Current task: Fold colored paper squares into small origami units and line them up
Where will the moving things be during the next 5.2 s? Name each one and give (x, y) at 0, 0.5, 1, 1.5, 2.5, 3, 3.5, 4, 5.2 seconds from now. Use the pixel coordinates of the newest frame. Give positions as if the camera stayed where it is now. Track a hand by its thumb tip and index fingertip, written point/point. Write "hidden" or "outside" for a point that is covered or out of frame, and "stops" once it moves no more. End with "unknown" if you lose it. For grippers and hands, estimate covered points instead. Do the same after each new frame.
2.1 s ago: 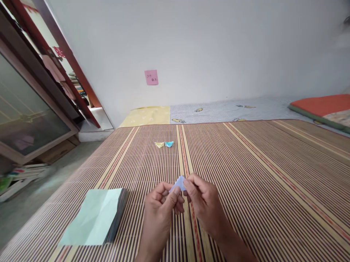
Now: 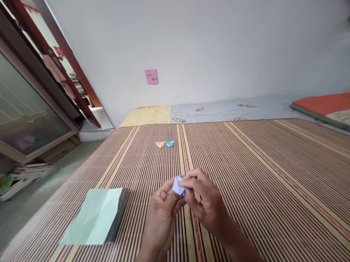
small purple origami piece: (179, 186) (175, 184) (186, 188) (183, 186) (180, 187) (181, 190) (180, 186) (180, 181) (180, 186)
left hand: (183, 186)/(184, 175) (176, 184)/(175, 177) (188, 191)/(179, 170) (182, 190)/(183, 187) (176, 184)/(181, 191) (179, 186)/(178, 192) (176, 186)/(175, 188) (177, 185)/(179, 181) (177, 186)/(179, 194)
right hand: (188, 186)/(179, 188) (185, 192)/(173, 187) (186, 178)/(185, 186) (187, 179)/(180, 172) (184, 183)/(182, 182) (182, 185)/(180, 193) (180, 190)/(180, 190) (187, 184)/(180, 185) (182, 187)/(183, 198)

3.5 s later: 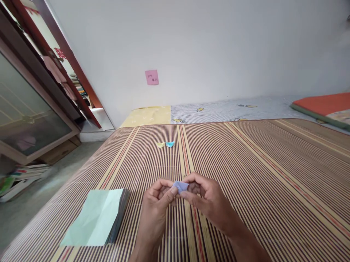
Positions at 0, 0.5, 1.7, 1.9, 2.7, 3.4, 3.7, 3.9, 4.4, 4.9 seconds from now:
small purple origami piece: (180, 187) (181, 181) (180, 187) (179, 189) (179, 190) (176, 189) (176, 184) (173, 186) (174, 186) (174, 189)
left hand: (177, 186)/(176, 189) (178, 185)/(180, 182) (178, 187)/(179, 195) (176, 188)/(178, 198) (175, 185)/(175, 188) (170, 181)/(173, 185) (166, 180)/(168, 180) (170, 181)/(170, 179) (170, 184)/(172, 178) (176, 187)/(176, 182)
right hand: (181, 191)/(181, 191) (187, 185)/(180, 185) (182, 188)/(184, 199) (180, 192)/(183, 204) (177, 192)/(184, 199) (186, 188)/(182, 194) (190, 184)/(186, 190) (187, 188)/(183, 194) (189, 185)/(187, 190) (181, 190)/(175, 191)

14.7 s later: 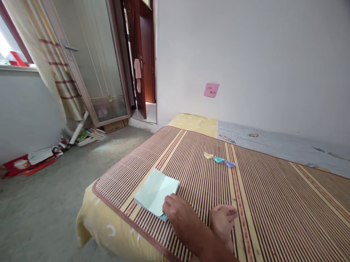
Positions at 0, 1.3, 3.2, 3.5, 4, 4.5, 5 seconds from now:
light green paper square: (157, 192) (158, 192) (190, 173) (236, 194) (243, 215) (237, 207) (236, 196)
right hand: (167, 212)/(166, 219) (158, 215)/(157, 208) (208, 176)/(207, 181) (264, 194)/(262, 201) (263, 205)/(263, 217) (269, 213)/(268, 223) (270, 204)/(261, 203)

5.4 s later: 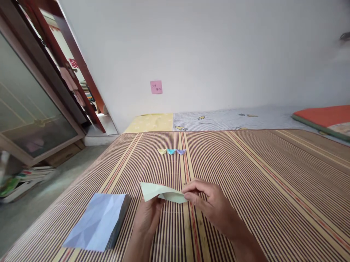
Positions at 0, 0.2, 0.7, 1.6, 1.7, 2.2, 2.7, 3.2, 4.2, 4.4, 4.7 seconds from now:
light green paper square: (164, 192) (163, 194) (174, 190) (174, 181) (170, 183) (171, 186) (183, 203) (187, 198) (162, 182) (174, 190) (183, 187)
left hand: (162, 189)/(158, 184) (161, 189)/(159, 187) (169, 188)/(168, 179) (169, 197)/(170, 179) (168, 188)/(168, 183) (174, 189)/(175, 190) (173, 188)/(177, 192) (178, 190)/(180, 193) (157, 182)/(155, 185) (164, 184)/(165, 189) (176, 193)/(179, 183)
right hand: (184, 193)/(180, 196) (182, 200)/(182, 204) (193, 184)/(194, 192) (188, 186)/(191, 194) (184, 192)/(187, 198) (179, 196)/(177, 188) (185, 188)/(190, 195) (190, 182)/(193, 190) (195, 188)/(198, 195) (191, 181)/(187, 178) (188, 181)/(191, 187)

